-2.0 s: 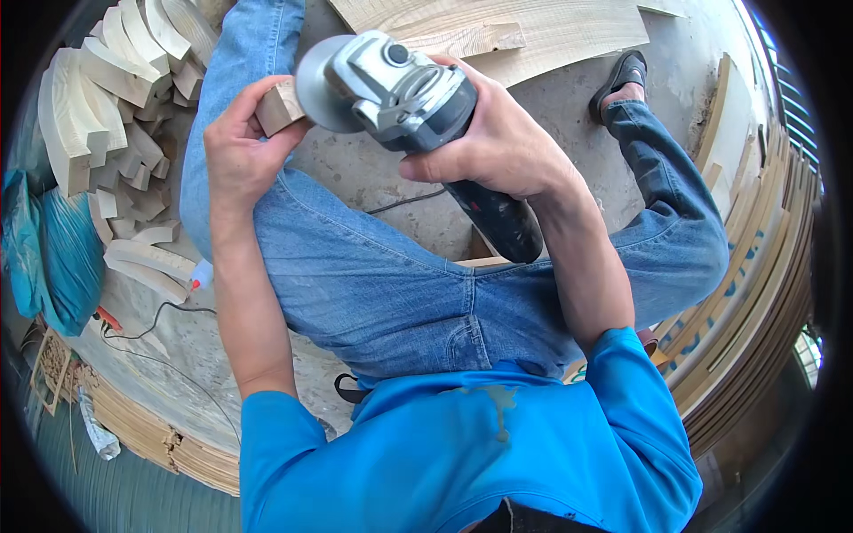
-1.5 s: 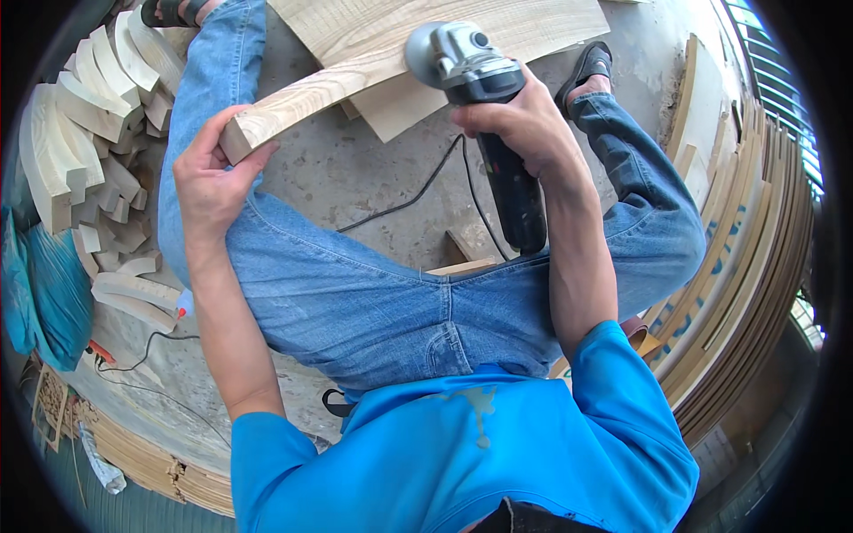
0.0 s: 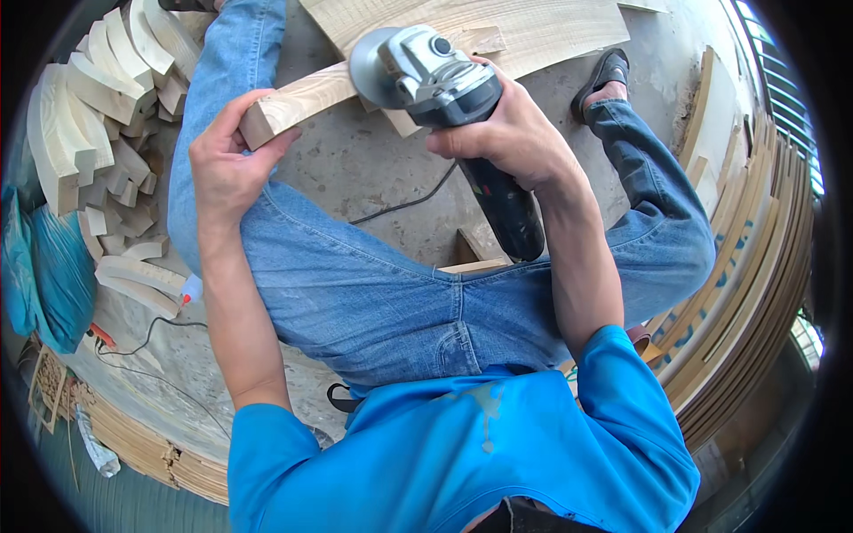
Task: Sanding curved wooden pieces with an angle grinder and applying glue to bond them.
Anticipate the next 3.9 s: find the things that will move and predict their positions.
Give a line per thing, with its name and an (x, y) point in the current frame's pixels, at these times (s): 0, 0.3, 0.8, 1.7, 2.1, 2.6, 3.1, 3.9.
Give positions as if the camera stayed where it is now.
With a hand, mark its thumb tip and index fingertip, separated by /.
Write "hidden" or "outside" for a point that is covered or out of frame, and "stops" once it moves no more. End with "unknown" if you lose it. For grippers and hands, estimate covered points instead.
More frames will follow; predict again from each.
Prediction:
black and silver angle grinder: (467, 131) (530, 113) (576, 123) (609, 159) (599, 149) (607, 149) (561, 143) (375, 162)
curved light wooden piece: (353, 77) (372, 66) (380, 55) (378, 36) (367, 30) outside (309, 39) (368, 62)
left hand: (298, 131)/(281, 90) (290, 133)/(275, 91) (280, 107)/(269, 86) (270, 84)/(260, 49) (358, 82)/(334, 48) outside (230, 62)/(227, 53) (257, 135)/(223, 106)
right hand: (437, 145)/(441, 87) (501, 103)/(519, 75) (558, 95)/(565, 84) (608, 133)/(607, 114) (593, 131)/(595, 108) (598, 130)/(597, 105) (544, 144)/(546, 89) (366, 219)/(336, 101)

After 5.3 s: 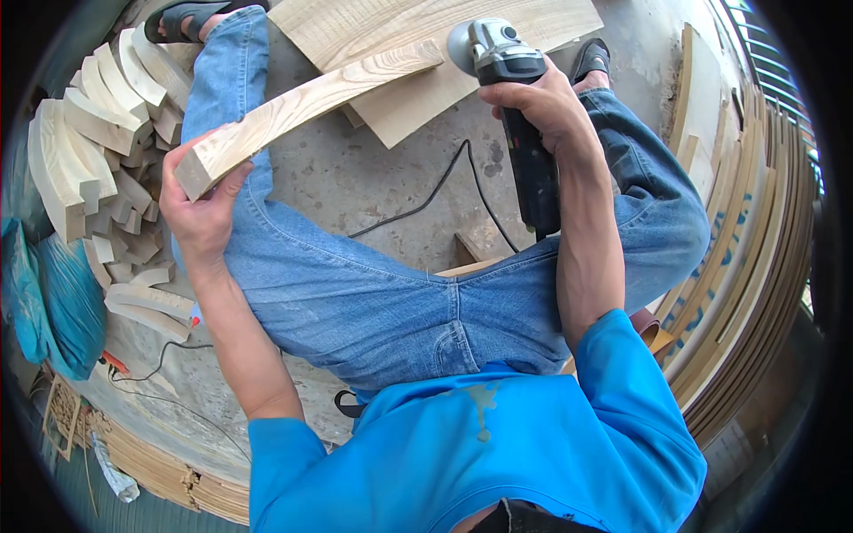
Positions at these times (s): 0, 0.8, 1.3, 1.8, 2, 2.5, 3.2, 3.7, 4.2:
black and silver angle grinder: (517, 109) (341, 167) (417, 137) (510, 110) (474, 120) (345, 175) (491, 119) (543, 142) (548, 162)
curved light wooden piece: (309, 100) (343, 76) (290, 112) (312, 97) (300, 102) (343, 78) (307, 99) (305, 79) (296, 66)
left hand: (250, 164)/(211, 138) (251, 162)/(215, 139) (258, 161)/(220, 137) (255, 162)/(216, 137) (255, 158)/(217, 135) (247, 159)/(215, 136) (254, 157)/(217, 133) (212, 113)/(197, 106) (200, 93)/(199, 91)
right hand: (486, 96)/(499, 72) (332, 219)/(301, 115) (395, 157)/(390, 108) (478, 96)/(486, 75) (452, 126)/(451, 100) (339, 226)/(299, 125) (458, 116)/(468, 86) (529, 122)/(525, 108) (539, 152)/(529, 123)

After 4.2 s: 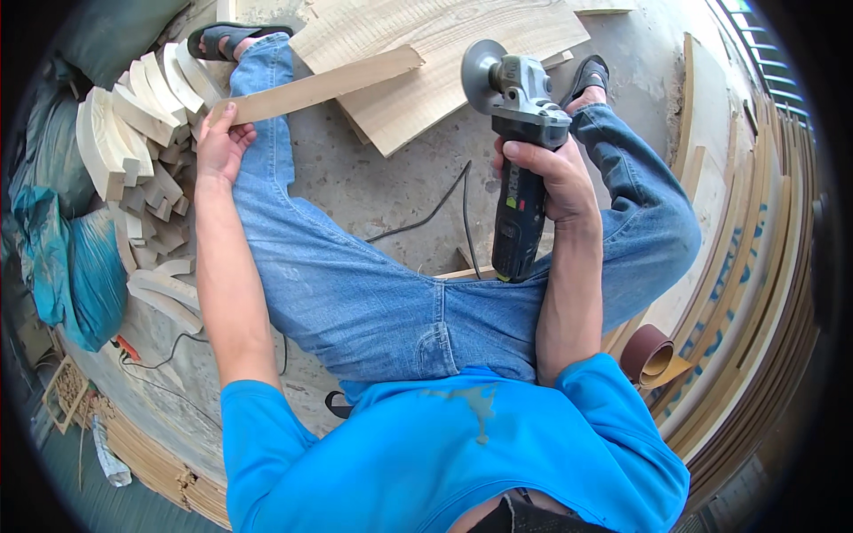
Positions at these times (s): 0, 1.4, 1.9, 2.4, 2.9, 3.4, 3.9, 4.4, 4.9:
black and silver angle grinder: (525, 160) (498, 152) (411, 161) (387, 172) (442, 142) (434, 147) (466, 137) (399, 152) (520, 112)
curved light wooden piece: (317, 88) (391, 71) (400, 75) (402, 82) (378, 96) (428, 68) (395, 82) (407, 78) (403, 78)
left hand: (234, 104)/(233, 103) (329, 137)/(318, 108) (322, 117)/(343, 130) (329, 115)/(352, 121) (330, 117)/(348, 129) (321, 121)/(343, 129) stops
right hand: (511, 148)/(507, 128) (476, 156)/(482, 115) (387, 180)/(395, 118) (367, 188)/(375, 126) (411, 147)/(433, 100) (405, 146)/(431, 100) (439, 133)/(459, 97) (377, 158)/(400, 106) (495, 88)/(511, 80)

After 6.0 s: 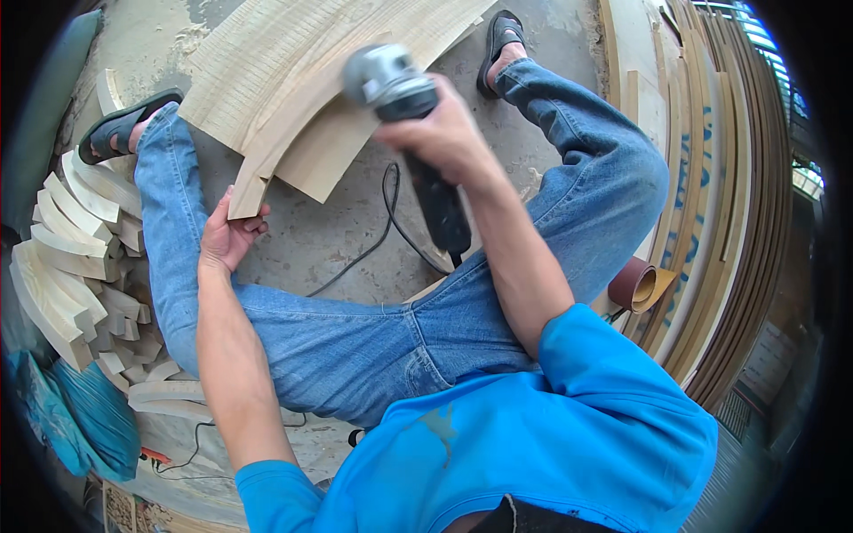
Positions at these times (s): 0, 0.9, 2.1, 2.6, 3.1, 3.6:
black and silver angle grinder: (416, 136) (455, 99) (459, 111) (415, 130) (365, 179) (318, 227)
curved light wooden piece: (309, 97) (301, 108) (230, 122) (235, 132) (272, 137) (301, 110)
left hand: (231, 188)/(257, 191) (232, 187)/(253, 185) (226, 165)/(174, 151) (165, 217)/(172, 190) (234, 174)/(259, 170) (241, 173)/(264, 163)
right hand: (384, 134)/(403, 92) (427, 69)/(439, 65) (435, 91)/(436, 72) (388, 135)/(392, 96) (340, 209)/(330, 132) (307, 248)/(292, 176)

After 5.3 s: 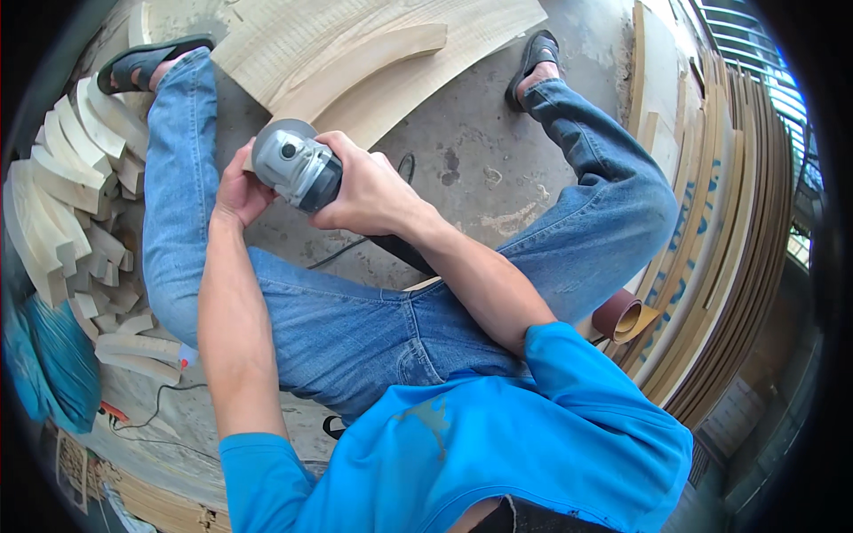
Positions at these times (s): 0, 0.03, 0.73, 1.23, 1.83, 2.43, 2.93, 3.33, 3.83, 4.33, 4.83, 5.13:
black and silver angle grinder: (333, 197) (335, 193) (401, 143) (400, 127) (359, 163) (467, 122) (496, 113) (453, 50) (382, 75) hidden hidden hidden
curved light wooden piece: (340, 75) (339, 74) (318, 88) (322, 87) (336, 68) (336, 77) (337, 101) (214, 208) (198, 455) (195, 480) (218, 511) (220, 515)
left hand: (253, 133)/(277, 137) (252, 135)/(275, 139) (245, 143)/(269, 150) (245, 141)/(268, 148) (246, 142)/(270, 148) (249, 138)/(272, 147) (320, 138)/(291, 115) (250, 274)/(248, 257) (284, 458)/(256, 429) (267, 473)/(244, 448) (283, 497)/(252, 477) (287, 497)/(257, 483)
right hand: (323, 212)/(329, 141) (325, 204)/(335, 134) (378, 141)/(406, 90) (371, 118)/(406, 76) (341, 171)/(363, 107) (442, 96)/(462, 84) (514, 51)/(494, 48) outside (347, 2)/(296, 4) (323, 22)/(275, 22) (311, 31)/(264, 33) (328, 26)/(279, 23)

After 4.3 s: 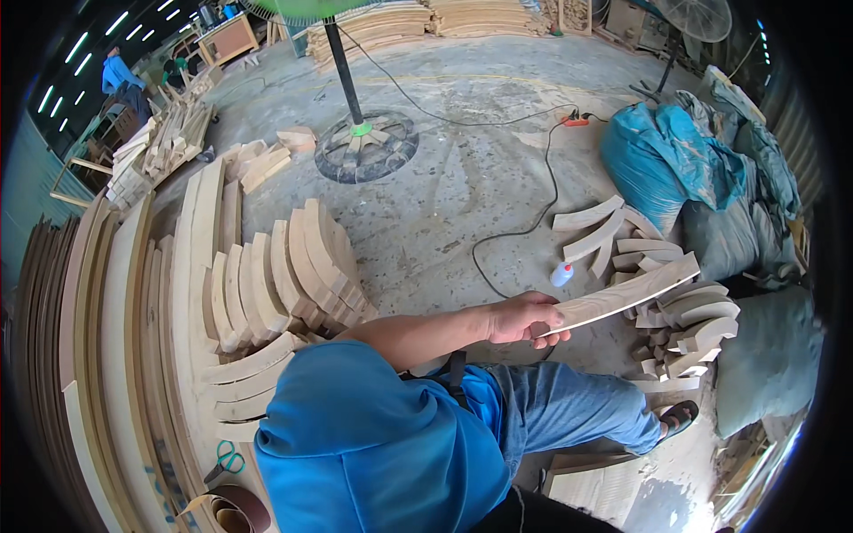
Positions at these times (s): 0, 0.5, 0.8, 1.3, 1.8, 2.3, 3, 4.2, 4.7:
curved light wooden piece: (621, 296) (600, 253) (596, 244) (596, 224) (654, 284) (717, 297) hidden hidden hidden
left hand: (562, 318)/(574, 323) (540, 288)/(562, 290) (533, 286)/(554, 280) (527, 273)/(542, 264) (607, 294)/(608, 290) (693, 304)/(693, 295) (414, 322)/(417, 319) (366, 332)/(374, 322) (327, 256)/(326, 250)
right hand: (619, 517)/(631, 501) (622, 513)/(633, 497) (619, 519)/(631, 503) outside outside outside outside outside outside

